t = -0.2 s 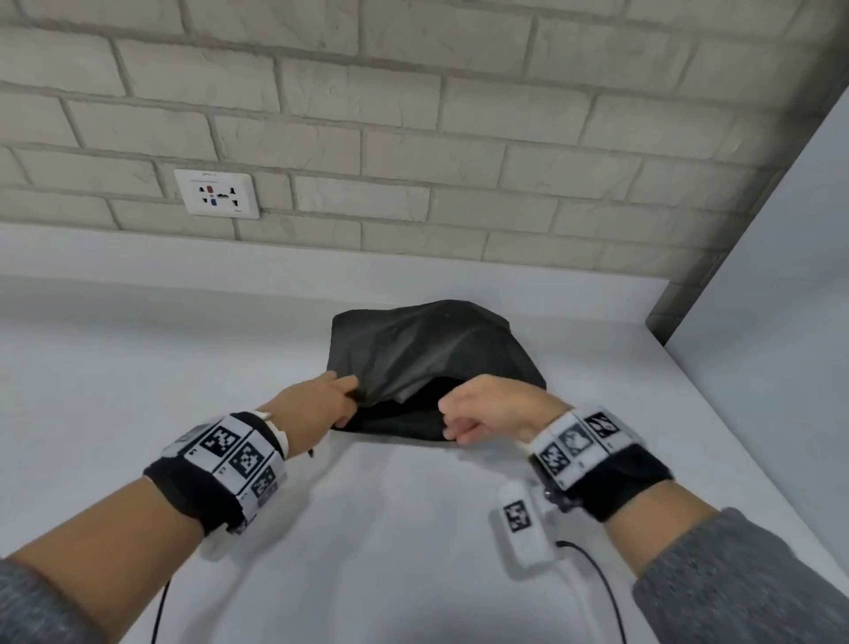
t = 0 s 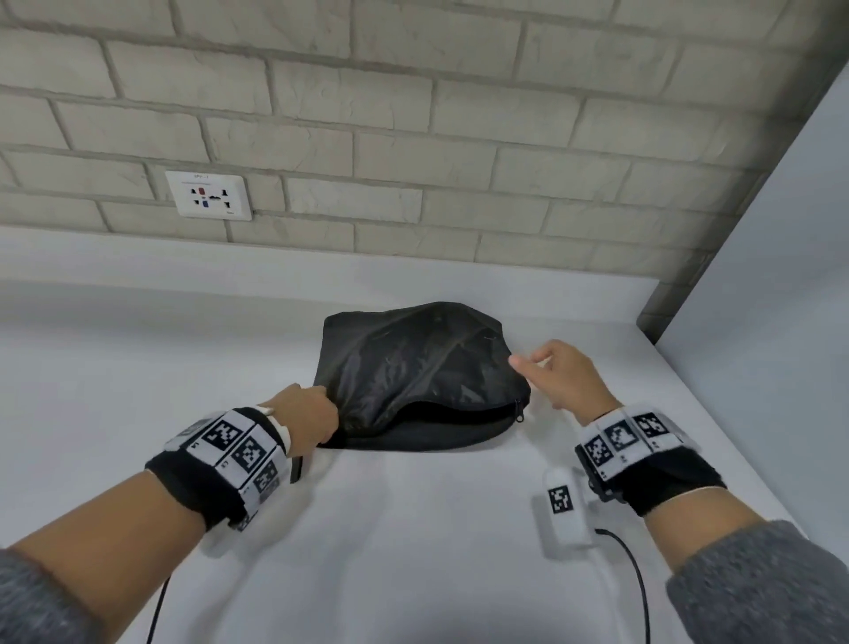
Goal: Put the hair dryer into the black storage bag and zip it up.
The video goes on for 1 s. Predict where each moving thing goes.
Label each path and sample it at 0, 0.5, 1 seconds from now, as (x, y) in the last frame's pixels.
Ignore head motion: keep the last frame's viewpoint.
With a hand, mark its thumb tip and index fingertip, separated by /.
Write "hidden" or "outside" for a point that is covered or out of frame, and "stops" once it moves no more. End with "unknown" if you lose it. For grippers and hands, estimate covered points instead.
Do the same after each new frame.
left hand: (313, 421)/(321, 431) (320, 415)/(322, 408) (525, 445)/(502, 455)
right hand: (508, 357)/(525, 366) (517, 445)/(523, 444) (515, 431)/(510, 429)

